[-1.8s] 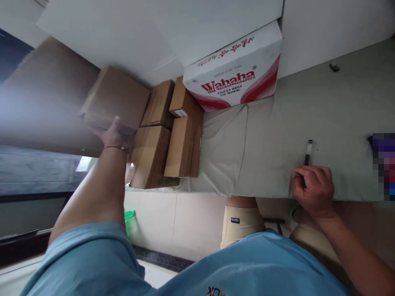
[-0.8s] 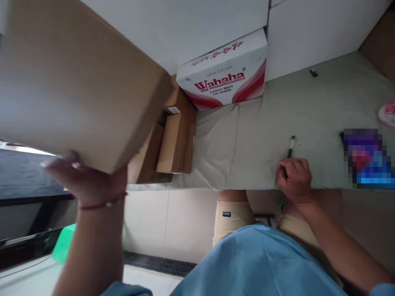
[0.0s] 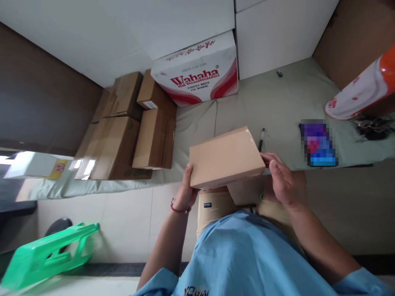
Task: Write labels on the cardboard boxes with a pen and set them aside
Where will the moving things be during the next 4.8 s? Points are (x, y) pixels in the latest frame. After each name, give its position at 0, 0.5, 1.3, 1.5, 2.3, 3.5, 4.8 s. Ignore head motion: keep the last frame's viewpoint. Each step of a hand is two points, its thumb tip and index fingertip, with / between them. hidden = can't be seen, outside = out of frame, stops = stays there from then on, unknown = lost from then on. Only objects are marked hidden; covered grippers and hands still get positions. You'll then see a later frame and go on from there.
small cardboard box with a torn corner: (226, 159) (230, 162) (221, 154) (235, 163) (225, 162) (231, 155) (215, 166)
left hand: (191, 162)/(200, 163) (184, 167)/(195, 179) (179, 175)/(186, 180) (177, 187)/(191, 176) (173, 178)/(182, 166) (193, 174)/(197, 181) (185, 166)/(183, 160)
right hand: (271, 162)/(256, 155) (273, 172)/(266, 155) (246, 188)/(247, 160) (270, 161)/(275, 140) (269, 177)/(265, 152) (274, 177)/(269, 156) (266, 178)/(259, 160)

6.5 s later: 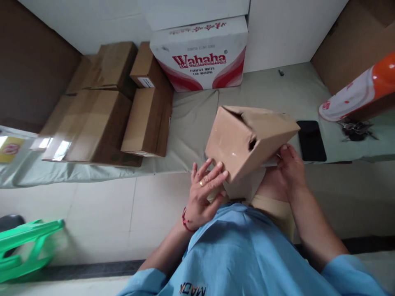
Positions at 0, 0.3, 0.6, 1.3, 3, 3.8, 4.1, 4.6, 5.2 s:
small cardboard box with a torn corner: (248, 141) (231, 146) (225, 161) (248, 151) (247, 156) (248, 162) stops
black and clear pen: (268, 133) (268, 133) (268, 133) (307, 109) hidden hidden hidden hidden hidden
left hand: (223, 190)/(227, 173) (236, 199)/(231, 182) (225, 202)/(231, 188) (268, 184)/(266, 149) (260, 192)/(267, 180) (263, 161)/(269, 151) (263, 162)/(268, 156) stops

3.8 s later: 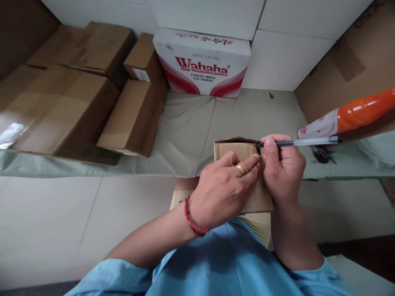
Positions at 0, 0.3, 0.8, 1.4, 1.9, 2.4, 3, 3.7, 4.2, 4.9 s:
small cardboard box with a torn corner: (243, 175) (243, 176) (242, 177) (242, 176) (241, 176) (242, 176) (242, 175) (242, 174) (243, 169) (248, 162)
black and clear pen: (299, 142) (298, 143) (298, 145) (295, 144) (292, 144) (291, 146) (301, 151) (326, 158) (262, 145) (259, 143)
left hand: (257, 177)/(262, 167) (258, 178)/(261, 172) (258, 180)/(259, 173) (258, 178)/(258, 173) (259, 178)/(258, 173) (258, 178)/(258, 175) (254, 182)/(264, 174) (254, 177)/(252, 181) (259, 206)/(257, 174) (262, 192)/(261, 169)
right hand: (268, 140)/(260, 144) (268, 140)/(259, 144) (270, 143)/(261, 151) (270, 143)/(261, 150) (270, 144)/(262, 151) (271, 145)/(262, 154) (281, 144)/(270, 149) (300, 144)/(291, 149) (262, 150)/(263, 152) (279, 160)/(295, 160)

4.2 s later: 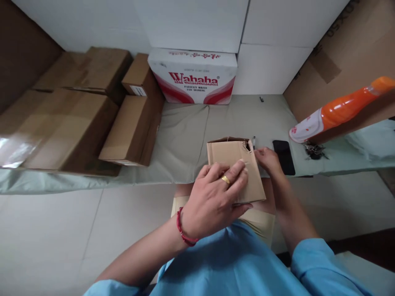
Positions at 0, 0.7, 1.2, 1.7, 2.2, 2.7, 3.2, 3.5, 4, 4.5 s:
small cardboard box with a torn corner: (235, 170) (238, 163) (237, 165) (229, 151) (228, 151) (241, 160) (236, 164) (209, 169) (198, 173) (204, 171)
black smartphone: (284, 156) (284, 154) (282, 160) (280, 155) (278, 165) (305, 154) (278, 155) stops
left hand: (252, 204)/(248, 174) (253, 190)/(251, 169) (260, 200)/(250, 167) (252, 180)/(253, 170) (252, 178)/(255, 169) (260, 189)/(254, 162) (255, 197)/(247, 166) (199, 201)/(199, 175) (172, 204)/(170, 186) (176, 192)/(176, 175)
right hand: (256, 151)/(258, 153) (274, 160)/(290, 158) (275, 165)/(281, 160) (251, 175)/(278, 150) (247, 178)/(282, 153) (276, 161)/(306, 149) (269, 161)/(285, 158) (266, 159)/(280, 152) (219, 172)/(197, 151) (221, 169)/(204, 148)

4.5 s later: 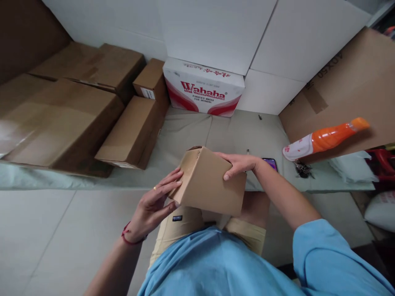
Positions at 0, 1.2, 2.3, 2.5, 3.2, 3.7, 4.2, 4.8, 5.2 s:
small cardboard box with a torn corner: (209, 181) (291, 111) (289, 118) stops
long narrow cardboard box: (130, 132) (130, 132) (130, 132) (138, 130) (200, 178) (221, 178) (211, 180) (207, 179) (224, 188)
left hand: (179, 200)/(182, 183) (198, 177)/(204, 174) (142, 148)/(121, 136) (143, 150)/(123, 137) (192, 205)/(169, 191) (209, 207)/(191, 175) (171, 188)/(174, 175) (162, 180)/(176, 178) (182, 197)/(189, 183)
right hand: (225, 180)/(207, 157) (285, 103)/(308, 103) (210, 168)/(206, 162) (212, 168)/(206, 163) (231, 164)/(222, 163) (251, 179)/(247, 174) (250, 193)/(246, 176) (245, 197)/(248, 179) (259, 185)/(258, 177)

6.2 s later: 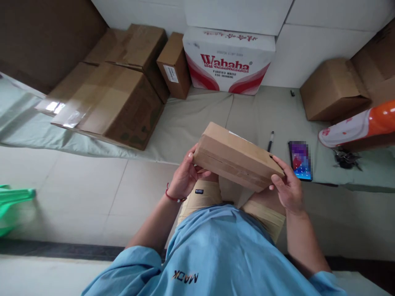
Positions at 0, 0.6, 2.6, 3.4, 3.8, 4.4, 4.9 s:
long narrow cardboard box: (238, 157) (239, 158) (264, 143) (300, 142) (259, 151) (271, 152) (242, 161)
left hand: (194, 154)/(200, 146) (200, 161)/(201, 149) (218, 143)/(214, 149) (227, 174)/(231, 173) (223, 162)/(229, 161) (217, 156)/(224, 157) (200, 158)/(196, 149)
right hand: (272, 175)/(272, 158) (274, 158)/(269, 167) (280, 176)/(263, 168) (284, 169)/(276, 153) (276, 151)/(261, 145) (253, 181)/(257, 165) (308, 169)/(270, 161)

